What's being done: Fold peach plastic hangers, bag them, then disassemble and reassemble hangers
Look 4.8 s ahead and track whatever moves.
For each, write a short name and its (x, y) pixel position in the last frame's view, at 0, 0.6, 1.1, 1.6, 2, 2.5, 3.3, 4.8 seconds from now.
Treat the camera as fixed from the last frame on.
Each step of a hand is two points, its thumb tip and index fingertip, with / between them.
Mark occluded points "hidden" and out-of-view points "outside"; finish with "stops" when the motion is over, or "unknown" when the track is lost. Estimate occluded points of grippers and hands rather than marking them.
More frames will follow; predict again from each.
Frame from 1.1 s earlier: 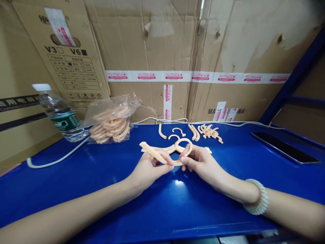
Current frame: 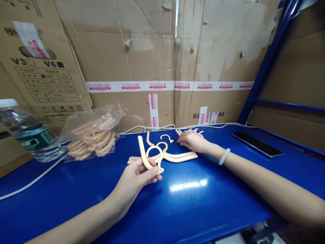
peach plastic hanger arm: (144, 157) (144, 157) (140, 155) (140, 157) (142, 157) (143, 157) (144, 165) (149, 165)
peach plastic hanger hook: (157, 150) (158, 147) (151, 155) (151, 159) (153, 156) (156, 146) (164, 144) (165, 143)
peach plastic hanger arm: (179, 134) (179, 126) (168, 138) (173, 151) (173, 154) (178, 153) (177, 164) (179, 161)
left hand: (165, 166)/(156, 164) (165, 171)/(158, 166) (162, 170)/(157, 165) (163, 172)/(159, 165) (163, 173)/(159, 166) (159, 169)/(155, 164) (137, 163)/(134, 163) (139, 163)/(144, 160)
right hand: (181, 143)/(178, 145) (190, 123)/(188, 124) (169, 154)/(169, 144) (163, 171)/(162, 161) (162, 174)/(163, 167) (165, 164)/(173, 161) (190, 162)/(191, 161) (192, 161)/(187, 154)

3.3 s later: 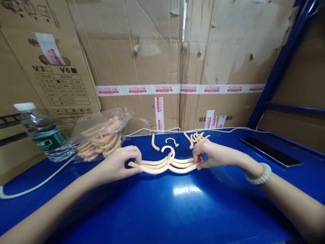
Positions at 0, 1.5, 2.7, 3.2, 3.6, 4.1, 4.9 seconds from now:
peach plastic hanger arm: (150, 170) (155, 169) (157, 166) stops
peach plastic hanger arm: (184, 170) (185, 167) (187, 164) stops
left hand: (143, 167)/(140, 168) (145, 167)/(149, 163) (146, 162)/(150, 161) (145, 160)/(147, 161) (144, 161)/(145, 162) (144, 161)/(146, 163) (148, 166)/(150, 161)
right hand: (197, 168)/(198, 167) (199, 167)/(193, 159) (200, 163)/(195, 157) (200, 162)/(194, 156) (199, 161)/(194, 155) stops

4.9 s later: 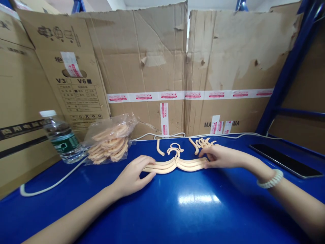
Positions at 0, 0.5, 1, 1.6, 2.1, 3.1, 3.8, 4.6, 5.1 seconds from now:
peach plastic hanger arm: (160, 171) (161, 171) (161, 170) (161, 171) (152, 171) stops
peach plastic hanger arm: (158, 149) (158, 149) (158, 149) (158, 149) (158, 149) (161, 147) (166, 166) (155, 173) (158, 178)
peach plastic hanger hook: (176, 144) (176, 144) (176, 144) (176, 144) (176, 144) (184, 134) (177, 153) (185, 154) (184, 157)
left hand: (153, 171)/(155, 166) (152, 169)/(155, 168) (150, 168)/(154, 167) (151, 170)/(155, 167) (151, 158)/(156, 158) (161, 154)/(165, 156) (171, 179)/(160, 174) (172, 178)/(163, 179) (173, 182)/(166, 188)
right hand: (204, 166)/(200, 161) (204, 170)/(198, 161) (204, 168)/(200, 163) (203, 167)/(199, 160) (192, 152)/(188, 149) (187, 141)/(187, 140) (180, 172)/(183, 165) (179, 173)/(178, 174) (178, 178)/(180, 176)

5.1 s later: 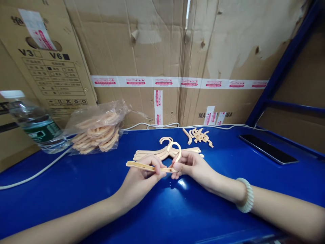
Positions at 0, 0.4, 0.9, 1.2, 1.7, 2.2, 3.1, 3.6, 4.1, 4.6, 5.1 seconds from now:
peach plastic hanger arm: (150, 167) (151, 171) (150, 168) (149, 170) (150, 168) (150, 166) (147, 178) (149, 162) (150, 155) (148, 153) (147, 152)
peach plastic hanger hook: (177, 146) (178, 149) (180, 152) (179, 156) (180, 156) (182, 157) (178, 149) (182, 153) (168, 146) (164, 143) (163, 143)
peach plastic hanger arm: (188, 136) (188, 136) (188, 136) (188, 136) (188, 136) (188, 136) (188, 136) (188, 136) (188, 136) (190, 135) (169, 139)
left hand: (165, 171)/(158, 177) (166, 173)/(160, 179) (169, 175)/(158, 177) (168, 174)/(157, 177) (170, 174)/(158, 177) (171, 175)/(159, 177) (167, 173)/(159, 183) (167, 169)/(158, 166) (170, 174)/(162, 168) (169, 168)/(162, 163) (168, 167)/(159, 163)
right hand: (170, 167)/(173, 164) (169, 171)/(176, 168) (168, 170)/(174, 169) (168, 171)/(174, 170) (170, 171)/(176, 171) (173, 171)/(176, 171) (172, 168)/(175, 168) (170, 169)/(179, 170) (183, 142)/(178, 140) (189, 138)/(186, 139) (182, 143)/(181, 141)

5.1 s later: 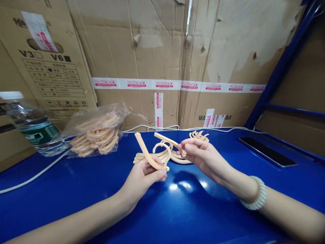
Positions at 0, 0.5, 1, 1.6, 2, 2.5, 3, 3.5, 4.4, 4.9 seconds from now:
peach plastic hanger arm: (145, 163) (145, 163) (145, 163) (145, 163) (145, 163) (145, 163) (155, 162) (154, 152) stops
peach plastic hanger hook: (168, 142) (168, 142) (168, 142) (168, 142) (168, 142) (169, 142) (171, 141) (169, 135) (169, 130) (169, 130)
peach plastic hanger arm: (182, 161) (182, 161) (182, 161) (182, 161) (182, 161) (182, 161) (188, 159) (183, 150) (181, 149) (181, 149)
peach plastic hanger arm: (148, 155) (149, 158) (148, 159) (147, 160) (136, 145) (152, 162) (153, 166) (153, 156) stops
peach plastic hanger hook: (165, 146) (161, 153) (162, 159) (169, 150) (161, 127) (172, 138) (173, 143) (169, 136) (168, 131) (168, 131)
peach plastic hanger arm: (170, 142) (180, 146) (184, 153) (185, 154) (181, 152) (186, 161) (186, 165) (183, 154) stops
peach folding hanger: (170, 155) (170, 155) (170, 155) (170, 155) (170, 155) (170, 155) (171, 155) (170, 146) (171, 139) (171, 139)
peach folding hanger: (170, 151) (170, 151) (170, 151) (170, 151) (170, 151) (170, 151) (171, 152) (169, 144) stops
left hand: (170, 171)/(161, 166) (171, 173)/(164, 168) (172, 175)/(164, 170) (171, 178)/(162, 173) (154, 151)/(148, 151) (143, 157)/(141, 156) (144, 163)/(138, 165) (144, 153)/(143, 155) (148, 161)/(149, 163) (158, 172)/(155, 149)
right hand: (184, 146)/(182, 144) (175, 166)/(174, 157) (172, 171)/(174, 165) (170, 177)/(174, 169) (191, 155)/(190, 151) (200, 160)/(202, 156) (200, 166)/(201, 161) (193, 153)/(196, 152) (200, 144)/(194, 143) (183, 160)/(177, 142)

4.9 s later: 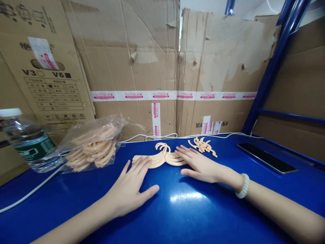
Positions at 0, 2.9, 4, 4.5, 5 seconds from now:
right hand: (182, 172)/(175, 152) (180, 171)/(174, 165) (181, 171)/(175, 166) (187, 157)/(181, 154) (207, 146)/(200, 145)

